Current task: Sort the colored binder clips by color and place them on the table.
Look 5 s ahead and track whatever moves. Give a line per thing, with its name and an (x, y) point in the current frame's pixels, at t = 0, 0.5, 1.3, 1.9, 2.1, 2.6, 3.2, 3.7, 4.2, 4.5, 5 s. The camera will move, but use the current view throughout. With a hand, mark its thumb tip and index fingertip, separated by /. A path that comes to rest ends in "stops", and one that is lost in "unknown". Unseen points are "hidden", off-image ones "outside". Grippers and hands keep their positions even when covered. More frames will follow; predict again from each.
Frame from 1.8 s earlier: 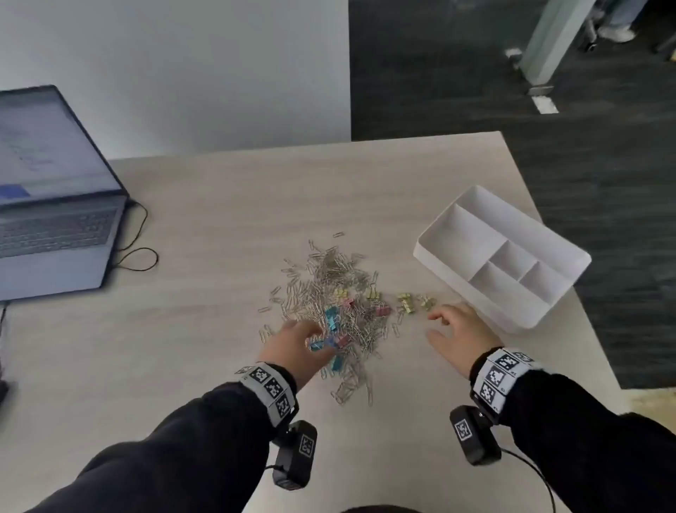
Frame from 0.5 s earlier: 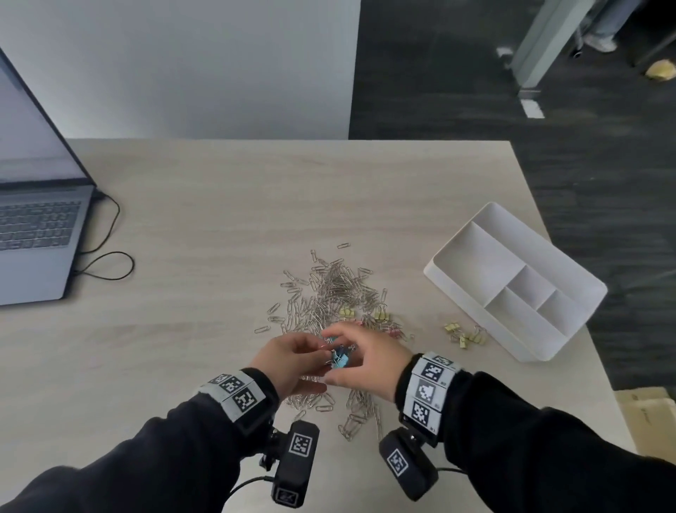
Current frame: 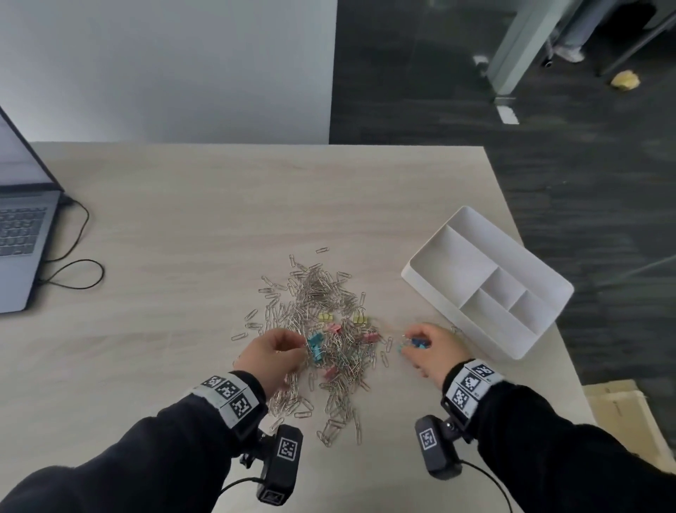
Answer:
blue binder clip: (420, 343) hidden hidden (453, 342) (453, 342) (453, 342) (453, 342) (453, 342) (453, 342) (453, 342) hidden
pink binder clip: (371, 338) (371, 338) (419, 329) (416, 317) stops
pink binder clip: (331, 373) (325, 365) (316, 351) (359, 351) (406, 349) (409, 331) stops
pink binder clip: (335, 329) (335, 329) (335, 329) (335, 329) (335, 329) (335, 329) (319, 324) (306, 320) (351, 341) (375, 357) (459, 341)
left hand: (302, 351)/(304, 345) (340, 363)/(339, 331) (311, 351)/(310, 352) (346, 354)/(346, 352) (321, 352)/(321, 353) (311, 327)/(317, 313) (335, 320)/(330, 324) (295, 316)/(301, 317) (343, 347)/(341, 341) (360, 365)/(358, 358) (295, 341)/(293, 340)
right hand: (403, 350)/(404, 338) (388, 333)/(381, 317) (420, 327)/(422, 327) (350, 362)/(347, 348) (394, 354)/(395, 355) (405, 332)/(406, 322) (365, 322)/(353, 321) (424, 324)/(414, 319) (377, 363)/(377, 323) (366, 372)/(361, 351) (454, 347)/(446, 328)

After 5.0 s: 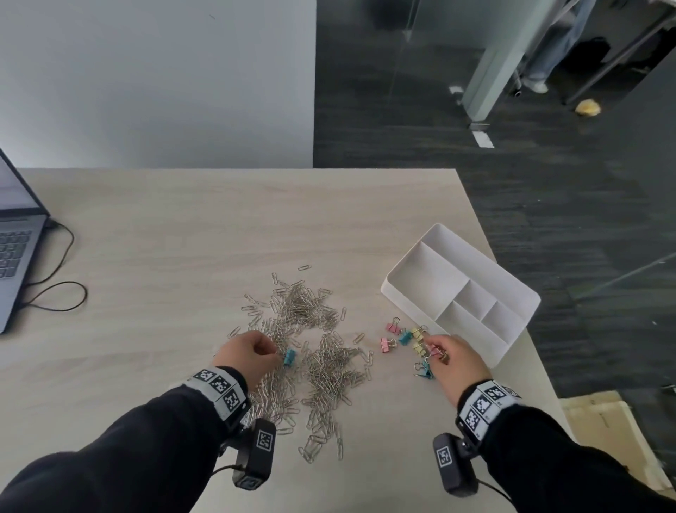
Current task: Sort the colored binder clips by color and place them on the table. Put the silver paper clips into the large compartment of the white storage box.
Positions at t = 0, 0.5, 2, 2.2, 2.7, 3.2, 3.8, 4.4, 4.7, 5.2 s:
white storage box: (461, 293) (461, 293) (456, 281) (423, 261) (393, 253) stops
teal binder clip: (288, 358) (295, 356) (400, 353) stops
bunch of silver paper clips: hidden hidden hidden hidden hidden hidden (340, 322) (357, 255) (358, 262) (359, 264)
bunch of silver paper clips: hidden hidden hidden hidden hidden hidden (273, 357) (261, 354) (266, 336) (344, 246)
left hand: (276, 357)/(274, 355) (296, 348)/(288, 358) (273, 395)/(279, 348) (268, 389)/(279, 357) (272, 394)/(266, 338) (277, 375)/(283, 342) (270, 362)/(278, 359) (262, 359)/(271, 358) (272, 340)/(278, 341) (350, 250)/(352, 248)
right hand: (431, 358)/(423, 340) (413, 360)/(409, 346) (440, 320)/(438, 329) (418, 300)/(414, 308) (368, 305)/(370, 287) (323, 381)/(311, 355) (336, 327)/(335, 321) (354, 258)/(357, 256) (358, 263)/(355, 257) (388, 305)/(383, 296)

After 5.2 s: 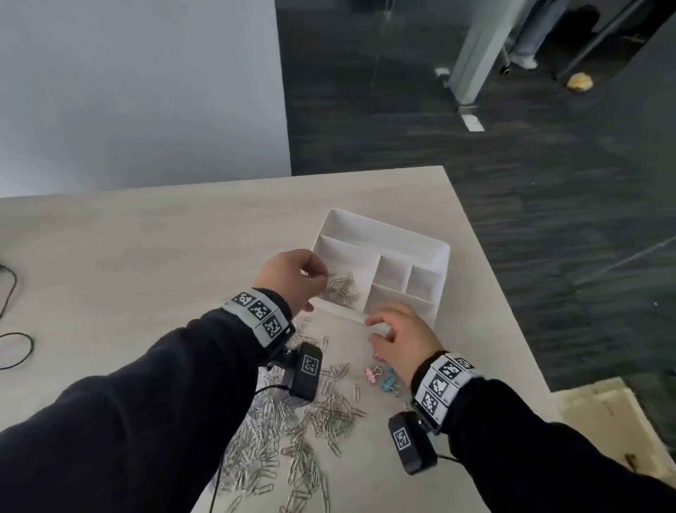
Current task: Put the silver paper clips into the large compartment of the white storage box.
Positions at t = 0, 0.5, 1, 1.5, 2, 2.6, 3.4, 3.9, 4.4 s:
pile of silver paper clips: (290, 428) (290, 428) (277, 405) (280, 424) (282, 415) (293, 420) (278, 420) (282, 429) (271, 430)
left hand: (322, 279)/(324, 278) (284, 271)/(298, 269) (271, 340)/(269, 290) (284, 382)/(290, 323) (256, 361)/(243, 318) (284, 418)/(283, 355) (264, 379)/(260, 326) (272, 427)/(277, 362) (252, 424)/(239, 361)
right hand: (369, 337)/(364, 327) (350, 341)/(345, 335) (299, 354)/(288, 315) (305, 379)/(289, 360) (323, 387)/(313, 372) (324, 385)/(319, 360) (309, 389)/(307, 367) (286, 370)/(287, 328) (290, 409)/(278, 377)

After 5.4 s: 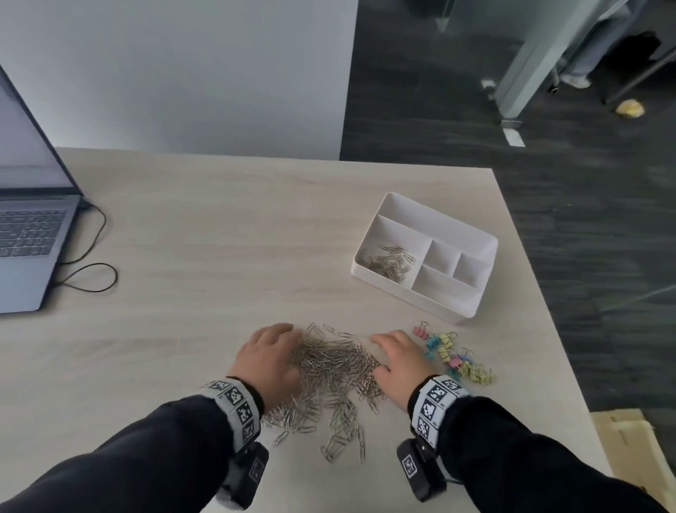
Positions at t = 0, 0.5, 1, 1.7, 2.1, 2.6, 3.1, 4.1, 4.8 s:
white storage box: (425, 257) (425, 257) (425, 257) (425, 257) (425, 257) (425, 257) (396, 249) (347, 258) (345, 260)
bunch of silver paper clips: hidden hidden hidden (359, 353) (383, 271) (380, 256) hidden hidden hidden
bunch of silver paper clips: hidden hidden hidden (301, 357) (298, 351) (291, 353) (281, 353) (302, 251) hidden
left hand: (297, 362)/(303, 324) (295, 417)/(280, 344) (302, 387)/(313, 337) (301, 366)/(309, 358) (300, 355)/(308, 351) (292, 357)/(300, 355) (281, 357)/(291, 356) (311, 261)/(310, 255) (281, 308)/(290, 305)
right hand: (379, 362)/(369, 332) (360, 392)/(357, 343) (347, 396)/(337, 341) (354, 362)/(348, 356) (373, 278)/(375, 274) (379, 262)/(378, 256) (361, 281)/(341, 272) (370, 318)/(358, 311) (357, 344)/(347, 343)

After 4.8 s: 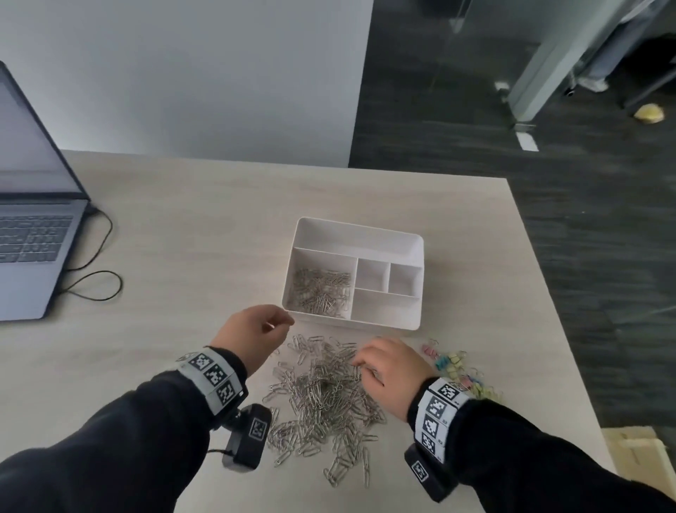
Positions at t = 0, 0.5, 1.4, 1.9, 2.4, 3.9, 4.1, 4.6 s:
pile of silver paper clips: (322, 400) (321, 406) (326, 427) (322, 423) (322, 423) (322, 430) (333, 429) (313, 427)
bunch of silver paper clips: hidden hidden (348, 406) (343, 353) (317, 287) hidden hidden hidden
bunch of silver paper clips: hidden hidden (310, 408) (280, 392) (260, 392) hidden hidden hidden
left hand: (286, 325)/(295, 322) (291, 407)/(308, 353) (307, 414)/(314, 401) (282, 402)/(290, 390) (261, 400)/(274, 392) (311, 389)/(313, 346) (310, 400)/(326, 375) (298, 372)/(300, 335)
right hand: (363, 364)/(353, 362) (346, 407)/(328, 361) (350, 406)/(338, 402) (335, 359)/(328, 361) (318, 289)/(311, 286) (341, 412)/(326, 382) (347, 366)/(339, 341) (329, 387)/(309, 353)

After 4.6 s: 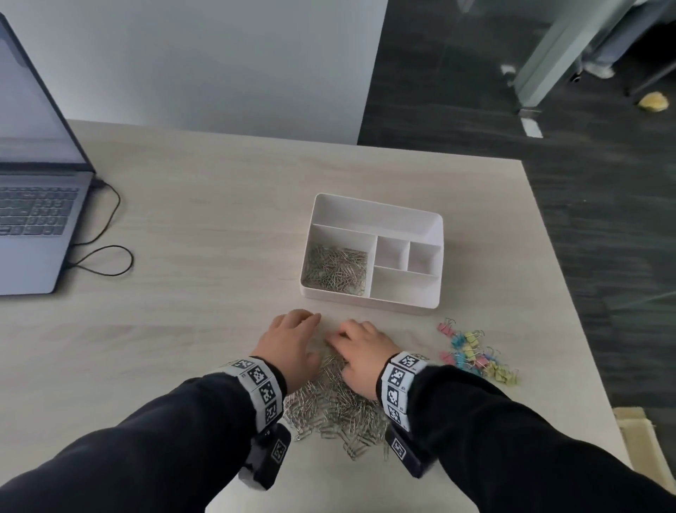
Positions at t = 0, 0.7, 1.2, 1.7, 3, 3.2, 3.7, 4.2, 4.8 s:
pile of silver paper clips: (333, 402) (354, 404) (350, 405) (348, 404) (347, 405) (347, 405) (347, 405) (347, 405) (350, 412)
bunch of silver paper clips: hidden hidden hidden (370, 389) (347, 265) (349, 269) hidden hidden hidden
bunch of silver paper clips: hidden hidden hidden (325, 392) (289, 370) (291, 366) (323, 260) hidden hidden
left hand: (317, 349)/(317, 312) (309, 387)/(303, 345) (319, 432)/(305, 364) (329, 408)/(332, 367) (292, 376)/(301, 372) (298, 370)/(305, 368) (332, 269)/(335, 266) (292, 334)/(301, 317) (331, 436)/(341, 370)
right hand: (348, 363)/(326, 330) (400, 392)/(391, 354) (375, 413)/(368, 364) (366, 408)/(357, 374) (341, 270)/(338, 268) (345, 273)/(338, 263) (392, 353)/(387, 350) (393, 379)/(393, 345) (358, 436)/(351, 372)

